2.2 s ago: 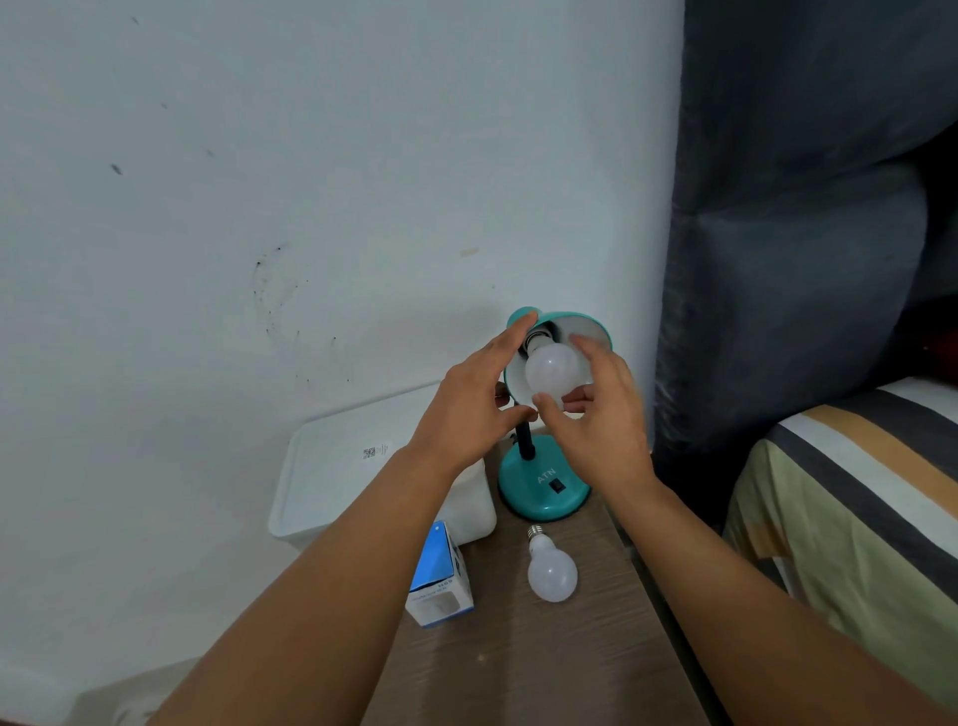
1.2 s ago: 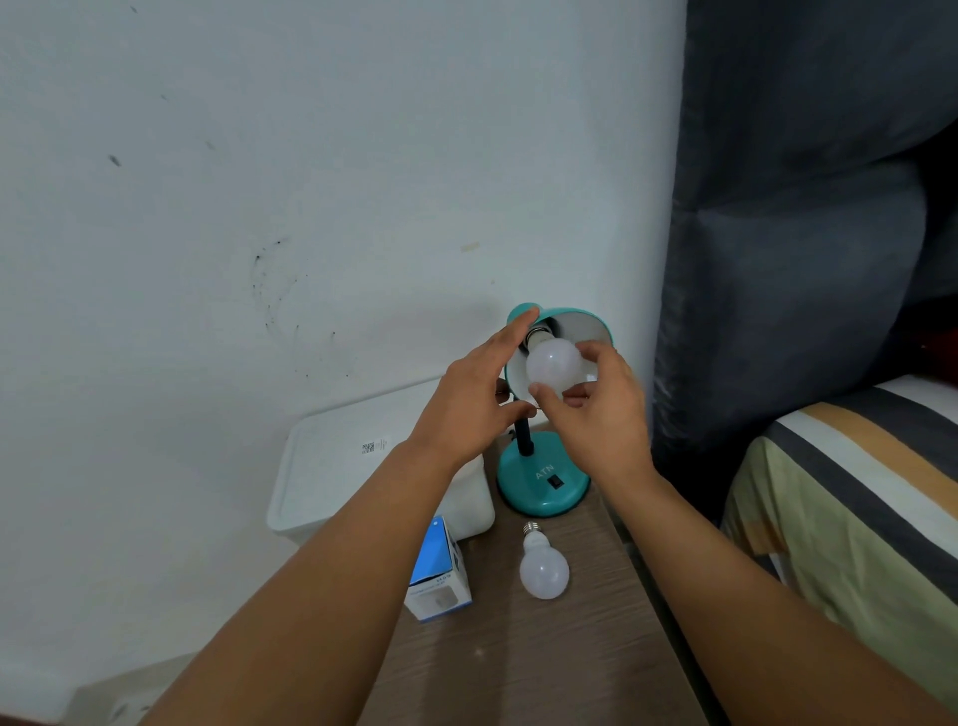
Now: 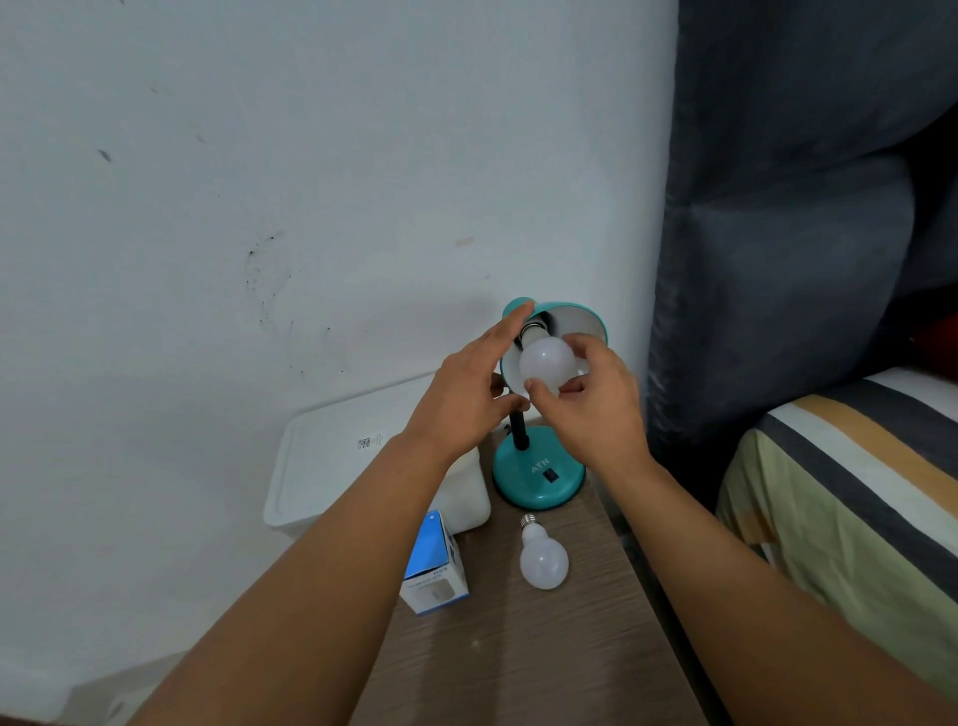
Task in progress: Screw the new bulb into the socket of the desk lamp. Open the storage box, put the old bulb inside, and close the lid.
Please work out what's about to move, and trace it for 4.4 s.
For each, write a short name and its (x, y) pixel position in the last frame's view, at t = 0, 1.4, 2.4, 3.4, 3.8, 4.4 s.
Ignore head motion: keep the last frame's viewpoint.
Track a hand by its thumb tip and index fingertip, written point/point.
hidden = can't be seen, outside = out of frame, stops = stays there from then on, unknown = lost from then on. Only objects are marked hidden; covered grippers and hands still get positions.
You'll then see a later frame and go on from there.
left hand: (525, 399)/(529, 304) (527, 398)/(528, 303) (528, 399)/(524, 304) (494, 423)/(464, 324) (358, 480)/(320, 408) (317, 518)/(262, 472)
right hand: (525, 377)/(565, 334) (529, 382)/(569, 348) (532, 390)/(569, 332) (555, 379)/(579, 332) (453, 446)/(457, 385) (399, 498)/(447, 402)

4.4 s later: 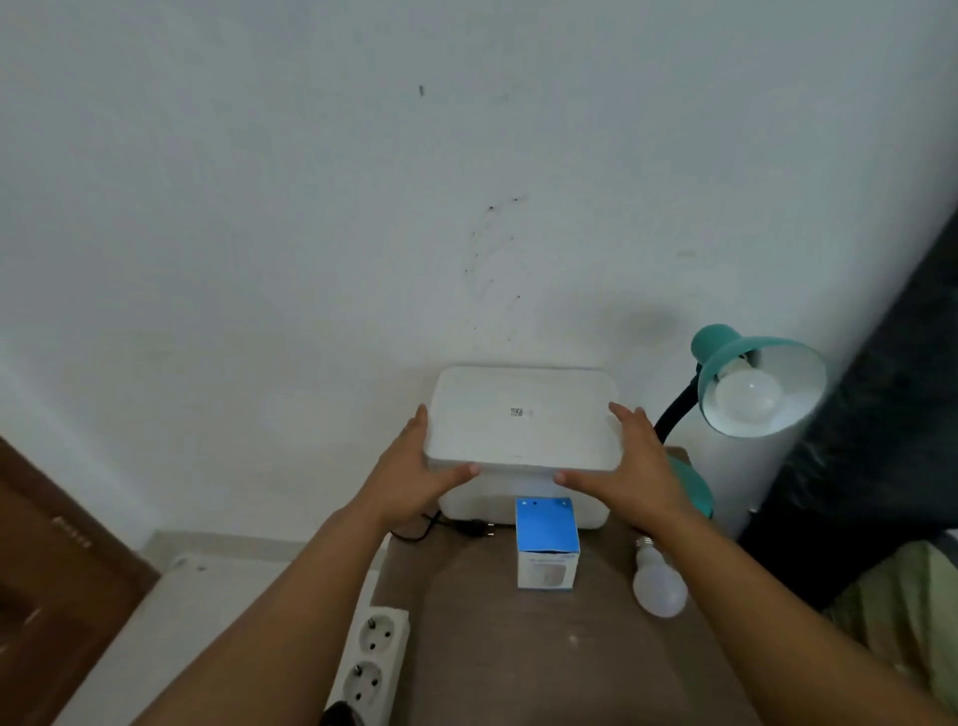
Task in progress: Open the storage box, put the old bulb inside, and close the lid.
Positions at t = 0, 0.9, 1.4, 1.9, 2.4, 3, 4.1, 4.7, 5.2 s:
white light bulb (old): (659, 585) (659, 585) (659, 585) (659, 585) (659, 585) (659, 585) (651, 569) (587, 421) (584, 430)
white storage box lid: (522, 416) (529, 425) (556, 629) outside outside stops
left hand: (476, 464)/(428, 406) (479, 492)/(430, 407) outside/(438, 639) outside outside outside (483, 458)/(422, 421) stops
right hand: (554, 475)/(614, 401) (571, 500)/(642, 409) outside/(711, 621) outside/(731, 724) outside outside (635, 599)/(651, 546) (572, 432)/(583, 397) (571, 439)/(584, 406)

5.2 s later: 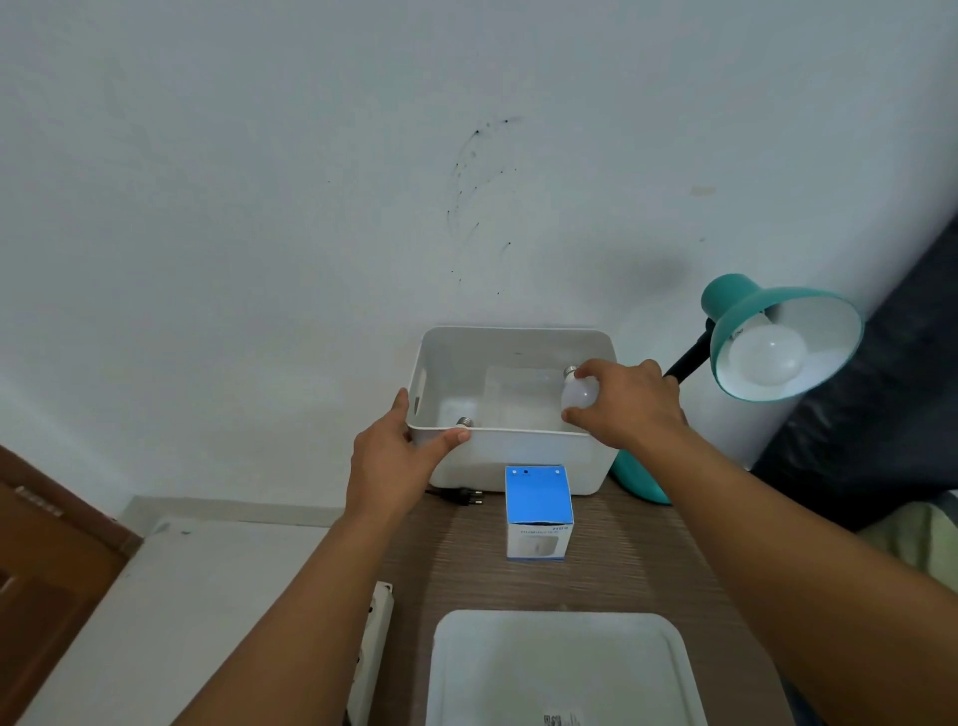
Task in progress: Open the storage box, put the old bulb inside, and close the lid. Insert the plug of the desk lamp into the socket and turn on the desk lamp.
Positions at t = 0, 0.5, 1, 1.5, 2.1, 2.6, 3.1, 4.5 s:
white storage box lid: (563, 701) (563, 701) (563, 701) (564, 706) (574, 618) (526, 417) (521, 377) (517, 378)
left hand: (464, 426)/(397, 384) (440, 456)/(397, 404) outside/(452, 651) outside/(439, 702) outside/(434, 618) (468, 500)/(414, 401) (473, 434)/(424, 362) (428, 486)/(386, 420)
right hand: (566, 402)/(580, 366) (611, 449)/(622, 404) outside/(674, 654) outside/(678, 710) outside/(713, 641) (603, 511)/(628, 409) (584, 440)/(607, 367) (564, 474)/(573, 417)

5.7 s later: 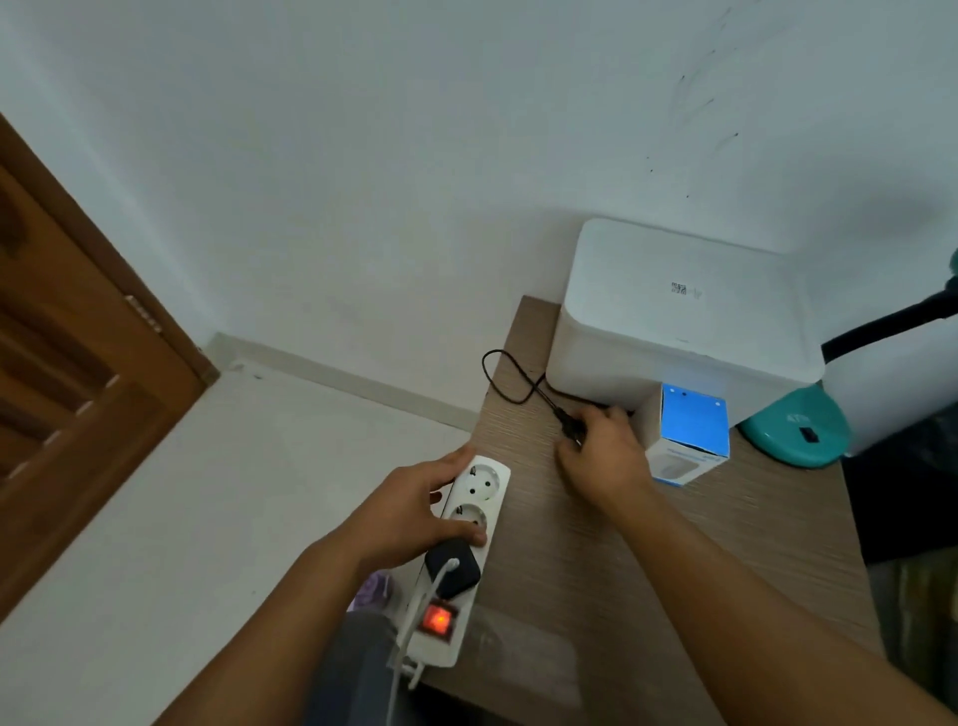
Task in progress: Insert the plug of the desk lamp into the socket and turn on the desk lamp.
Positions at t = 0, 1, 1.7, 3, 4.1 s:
black lamp plug with cord: (572, 428) (519, 466) (490, 470) (479, 478) (479, 478)
left hand: (482, 538)/(475, 441) (483, 537)/(477, 446) (482, 540)/(477, 450) (475, 506)/(463, 440) (793, 565)/(775, 482)
right hand: (561, 436)/(573, 412) (515, 477)/(515, 465) (496, 475)/(477, 466) (536, 506)/(518, 471) (828, 559)/(846, 515)

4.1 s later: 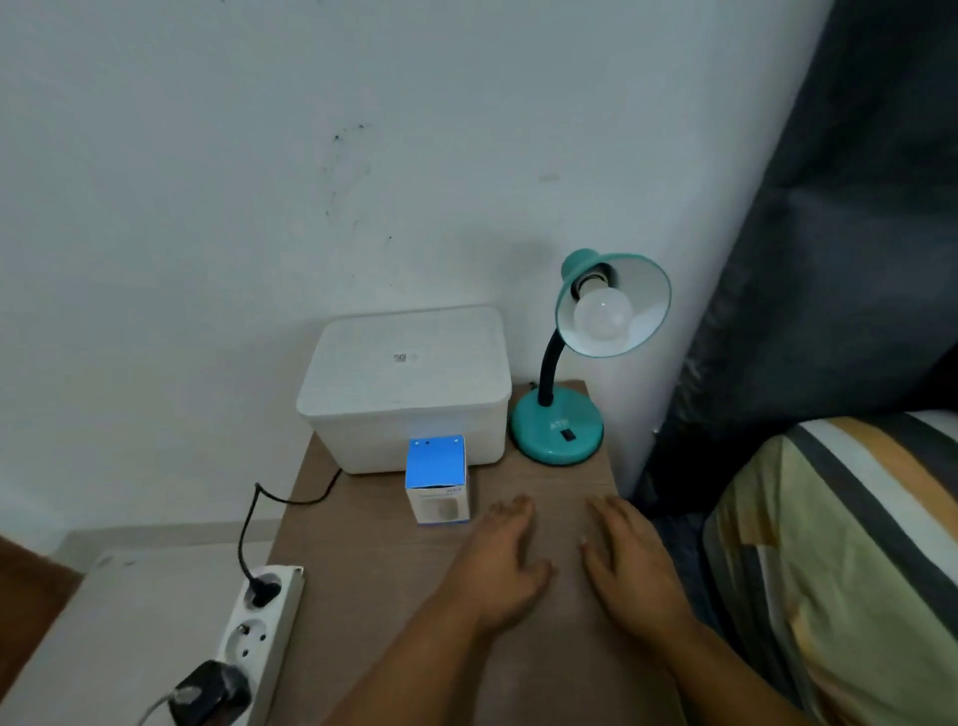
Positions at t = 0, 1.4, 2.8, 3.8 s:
left hand: (552, 554)/(530, 486) (586, 511)/(545, 432) (588, 512)/(548, 431) (588, 520)/(542, 435)
right hand: (585, 537)/(596, 492) (568, 471)/(568, 435) (568, 474)/(572, 432) (563, 475)/(567, 423)

